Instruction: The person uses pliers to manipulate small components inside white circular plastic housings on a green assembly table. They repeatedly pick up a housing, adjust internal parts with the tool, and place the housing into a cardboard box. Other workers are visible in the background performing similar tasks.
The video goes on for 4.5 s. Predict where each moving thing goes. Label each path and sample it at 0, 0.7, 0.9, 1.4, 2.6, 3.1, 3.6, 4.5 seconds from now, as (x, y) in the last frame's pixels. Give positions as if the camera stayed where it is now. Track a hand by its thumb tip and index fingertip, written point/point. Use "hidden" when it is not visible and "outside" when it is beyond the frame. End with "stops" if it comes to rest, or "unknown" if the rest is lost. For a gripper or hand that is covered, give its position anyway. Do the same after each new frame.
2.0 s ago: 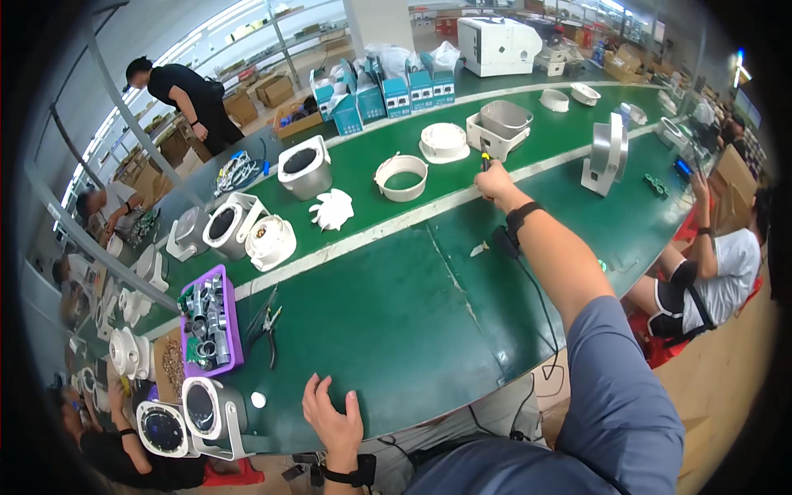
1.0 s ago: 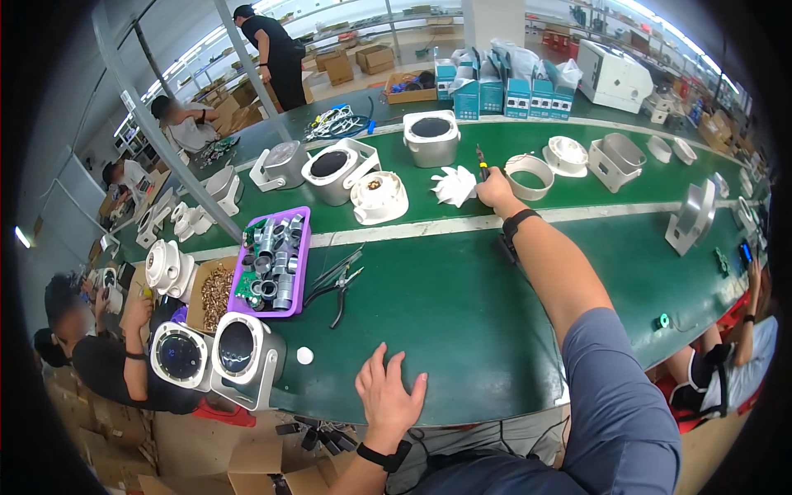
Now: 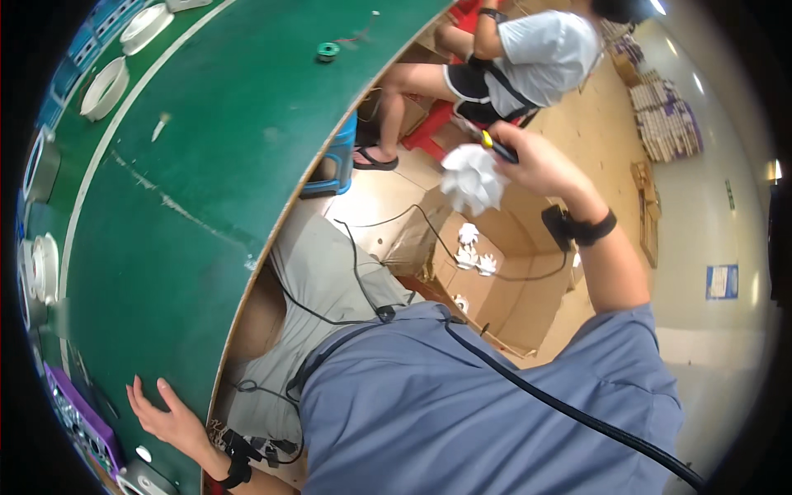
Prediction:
yellow and black pliers: (488, 140) (119, 136) (100, 143) (119, 99) (111, 120) (111, 119) (119, 112) (120, 111)
left hand: (155, 384)/(134, 378) (168, 380)/(142, 384) (166, 375)/(144, 379) (167, 376)/(143, 380) (175, 383)/(149, 375) (97, 266)/(105, 252) (107, 265)/(113, 250) (106, 264)/(112, 249)
right hand: (499, 167)/(492, 143) (131, 171)/(128, 151) (105, 170)/(108, 156) (119, 121)/(116, 119) (117, 141)/(114, 132) (117, 141)/(114, 133) (123, 130)/(122, 123) (125, 129)/(123, 122)

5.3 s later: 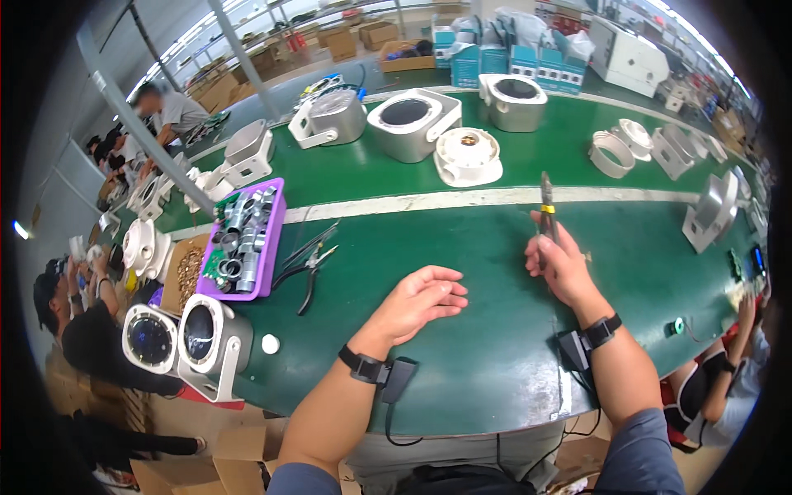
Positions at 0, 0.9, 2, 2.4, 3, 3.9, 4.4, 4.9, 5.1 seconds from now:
yellow and black pliers: (547, 209) (512, 163) (483, 325) (519, 298) (495, 292) (604, 330) (665, 309) (560, 319) (554, 324)
white round plastic housing: (468, 157) (468, 157) (451, 270) (458, 284) (449, 280) (405, 248) (470, 302) (492, 373) (491, 377)
small green motor stator with wire: (469, 141) (469, 141) (465, 266) (472, 294) (467, 292) (568, 300) (656, 291) (663, 305) (663, 305)
left hand: (446, 284)/(458, 277) (445, 279)/(457, 274) (429, 266)/(441, 244) (442, 285)/(446, 252) (437, 279)/(437, 253) (389, 246)/(383, 233) (438, 281)/(451, 265) (457, 346)/(484, 310) (459, 347)/(484, 316)
right hand: (540, 238)/(533, 215) (543, 174)/(533, 160) (526, 337)/(499, 305) (547, 336)/(544, 277) (531, 328)/(524, 277) (601, 364)/(609, 331) (657, 345)/(656, 321) (521, 354)/(531, 325) (507, 365)/(525, 332)

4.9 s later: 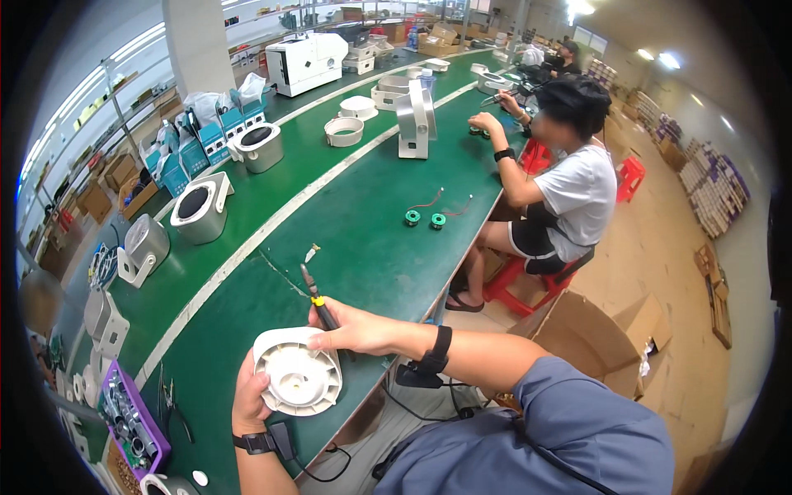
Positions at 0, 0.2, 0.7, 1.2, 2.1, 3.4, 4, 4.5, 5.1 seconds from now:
yellow and black pliers: (318, 301) (317, 307) (436, 287) (572, 300) (573, 328) hidden hidden (563, 343) (336, 175)
white round plastic housing: (297, 371) (300, 374) (412, 336) (567, 336) (567, 336) (567, 336) (532, 386) (563, 317) (327, 162)
left hand: (267, 374)/(276, 339) (269, 374)/(280, 342) (241, 355)/(264, 335) (234, 351)/(258, 335) (223, 350)/(240, 333) (386, 366)/(349, 292) (391, 372)/(355, 295) (403, 363)/(372, 301) (317, 376)/(271, 344)
right hand: (309, 344)/(308, 321) (307, 359)/(309, 329) (431, 341)/(425, 292) (566, 328)/(574, 300) (563, 344)/(570, 343) (521, 394)/(525, 393) (509, 395)/(517, 401) (557, 355)/(562, 344) (345, 191)/(352, 180)

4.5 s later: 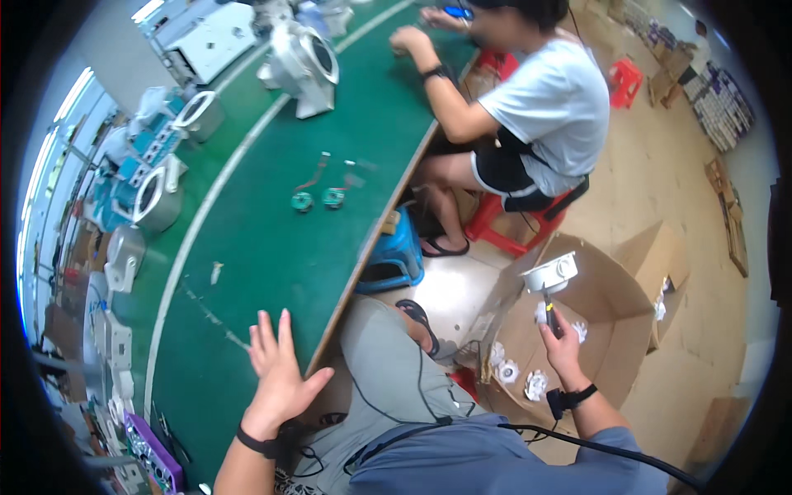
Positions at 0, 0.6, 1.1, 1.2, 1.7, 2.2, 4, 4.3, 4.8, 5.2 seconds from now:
yellow and black pliers: (549, 309) (206, 187) (186, 202) (189, 229) (184, 231) (178, 302) (191, 291) (192, 289) (184, 290) (188, 281)
white round plastic housing: (549, 273) (223, 157) (205, 171) (196, 183) (178, 219) (192, 202) stops
left hand: (325, 378)/(277, 317) (260, 391)/(219, 365) unknown
right hand: (541, 327)/(550, 310) (214, 204)/(228, 182) (183, 222)/(200, 216) (187, 240)/(202, 237) (184, 243)/(195, 249) (189, 313)/(194, 312) (199, 296)/(198, 303) (200, 298)/(199, 303) (191, 296)/(196, 305) (197, 284)/(197, 294)

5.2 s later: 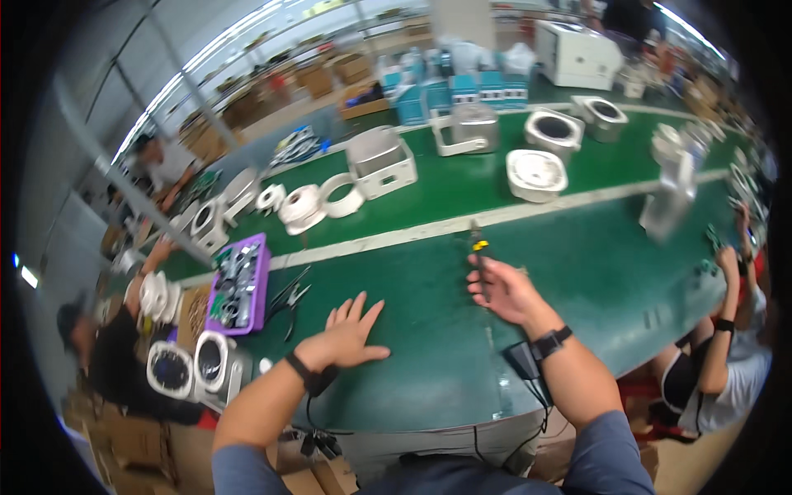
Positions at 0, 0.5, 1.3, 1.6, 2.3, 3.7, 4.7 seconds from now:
yellow and black pliers: (479, 246) (483, 246) (480, 246) (480, 247) (481, 248) (418, 374) (379, 368)
white round plastic housing: (301, 209) (301, 209) (301, 209) (318, 203) (332, 202) (394, 381) (393, 369)
small green motor stator with wire: (295, 199) (295, 199) (295, 199) (315, 193) (326, 190) (361, 396) (325, 397)
short thin red wire: hidden hidden (371, 216) (422, 204) stops
left hand: (385, 353)/(376, 301) (318, 231)/(295, 222) (371, 215)/(370, 215) (353, 209)/(338, 199) (344, 213)/(311, 184) (403, 415)/(356, 350) (392, 400)/(339, 348)
right hand: (490, 261)/(471, 261) (494, 260)/(475, 259) (492, 261)/(473, 261) (491, 261)/(472, 261) (491, 265)/(474, 262) (458, 390)/(449, 363) (412, 369)/(406, 363)

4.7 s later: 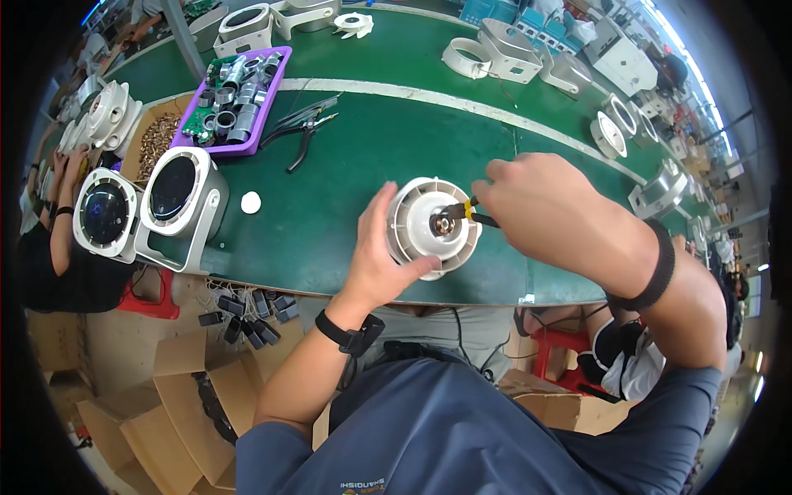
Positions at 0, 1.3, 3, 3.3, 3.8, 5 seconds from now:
yellow and black pliers: (469, 210) (615, 260) (510, 204) (607, 268) (541, 93) (532, 124)
white round plastic housing: (433, 228) (423, 211) (474, 36) stops
small green motor stator with wire: (442, 224) (599, 238) (612, 248) (612, 248) hidden hidden
white fan impeller: (353, 25) (353, 25) (353, 25) (353, 25) (353, 25) (525, 52)
left hand: (435, 261)/(388, 185) (400, 210)/(401, 194) (402, 223)/(400, 183) (416, 135)/(428, 142) (418, 146)/(433, 150) (416, 142)/(434, 148)
right hand: (518, 216)/(511, 209) (608, 290)/(610, 270) (514, 226)/(516, 213) (604, 287)/(609, 287) (558, 117)/(561, 101) (530, 143)/(532, 140)

